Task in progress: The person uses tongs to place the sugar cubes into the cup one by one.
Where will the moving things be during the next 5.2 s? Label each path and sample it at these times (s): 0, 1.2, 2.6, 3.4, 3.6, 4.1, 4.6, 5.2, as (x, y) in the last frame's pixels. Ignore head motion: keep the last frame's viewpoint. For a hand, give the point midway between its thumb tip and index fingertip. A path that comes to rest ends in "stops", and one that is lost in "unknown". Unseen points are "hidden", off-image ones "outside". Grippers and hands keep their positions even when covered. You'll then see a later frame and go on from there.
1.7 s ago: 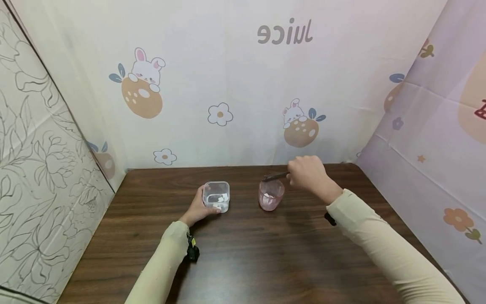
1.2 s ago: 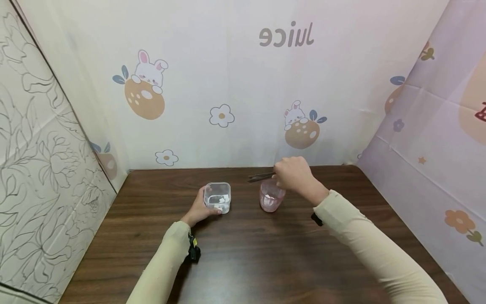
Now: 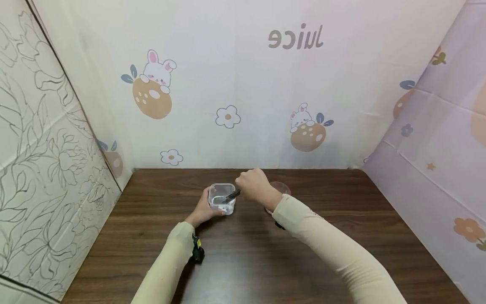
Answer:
metal tongs: (233, 195) (231, 199) (242, 186) (267, 177) (274, 177) (287, 180) (288, 187) (284, 192)
white sugar cube: hidden hidden (231, 190) (252, 180) (260, 180) (272, 182) (275, 190) (276, 195)
right hand: (253, 190) (248, 190) (265, 187) (294, 179) (301, 179) (312, 182) (312, 189) (308, 191)

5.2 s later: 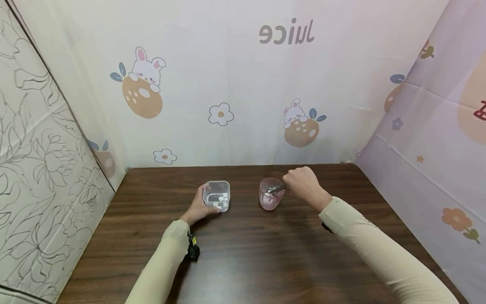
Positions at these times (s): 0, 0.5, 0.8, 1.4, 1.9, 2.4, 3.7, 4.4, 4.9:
metal tongs: (278, 188) (278, 190) (278, 191) (281, 181) (269, 177) (244, 183) (226, 198) (223, 195) (232, 186)
right hand: (301, 187) (301, 187) (301, 187) (305, 183) (295, 179) (267, 185) (243, 194) (246, 190) (252, 186)

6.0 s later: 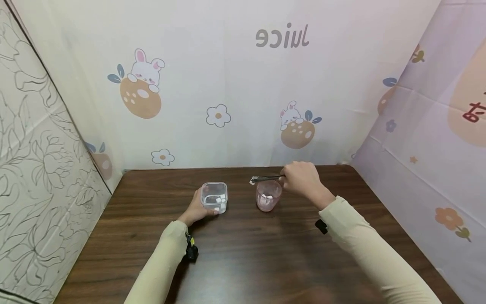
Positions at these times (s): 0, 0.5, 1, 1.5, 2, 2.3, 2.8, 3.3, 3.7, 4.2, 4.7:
metal tongs: (268, 178) (280, 181) (278, 189) (276, 190) (277, 185) (275, 179) (253, 177) (234, 186) (228, 194) (226, 194) (223, 196)
white sugar cube: (252, 182) (264, 185) (265, 193) (266, 194) (266, 194) (266, 194) (266, 194) hidden hidden hidden hidden
right hand: (292, 181) (301, 185) (300, 191) (298, 192) (301, 188) (299, 181) (276, 179) (256, 186) (247, 190) (242, 189) (236, 187)

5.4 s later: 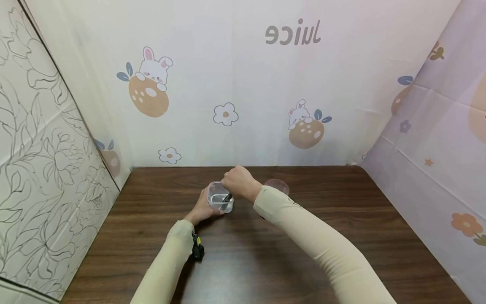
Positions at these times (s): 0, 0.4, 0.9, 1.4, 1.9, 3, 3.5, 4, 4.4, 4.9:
metal tongs: (229, 198) (230, 197) (231, 197) (234, 191) (241, 186) (265, 175) (282, 174) (293, 181) (292, 190) (287, 192)
white sugar cube: hidden hidden (224, 205) (223, 199) (228, 193) (249, 181) (265, 179) (276, 186) (277, 195) (276, 198)
right hand: (241, 189) (242, 188) (247, 190) (255, 187) (265, 185) (291, 177) (308, 177) (316, 183) (317, 191) (311, 188)

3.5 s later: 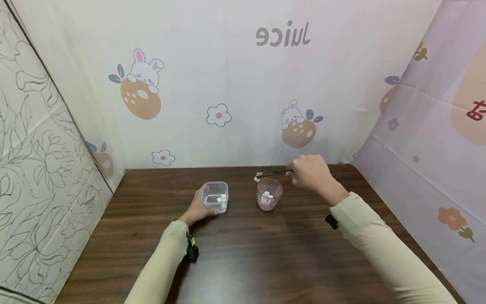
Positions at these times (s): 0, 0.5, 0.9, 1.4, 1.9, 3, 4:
metal tongs: (274, 173) (286, 180) (285, 188) (280, 191) (280, 188) (254, 181) (228, 191)
white sugar cube: (257, 178) (269, 185) (270, 194) (269, 197) (267, 197) hidden hidden
right hand: (299, 175) (308, 182) (309, 189) (302, 187) (302, 185) (279, 182) (249, 187)

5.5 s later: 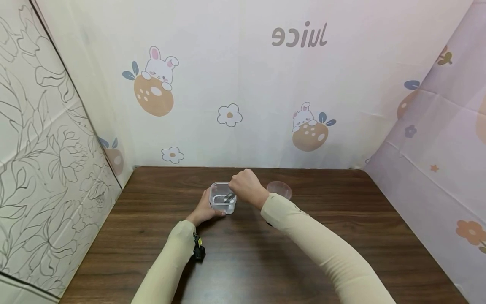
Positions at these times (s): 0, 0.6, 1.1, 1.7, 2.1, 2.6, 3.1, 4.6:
metal tongs: (231, 197) (231, 197) (232, 194) (242, 189) (251, 187) (270, 185) (287, 186) (284, 196)
white sugar cube: hidden (226, 200) (226, 197) (229, 192) (237, 190) (254, 186) (271, 187) (274, 197)
right hand: (247, 188) (246, 188) (254, 186) (267, 187) (277, 189) (297, 188) (313, 190) (309, 200)

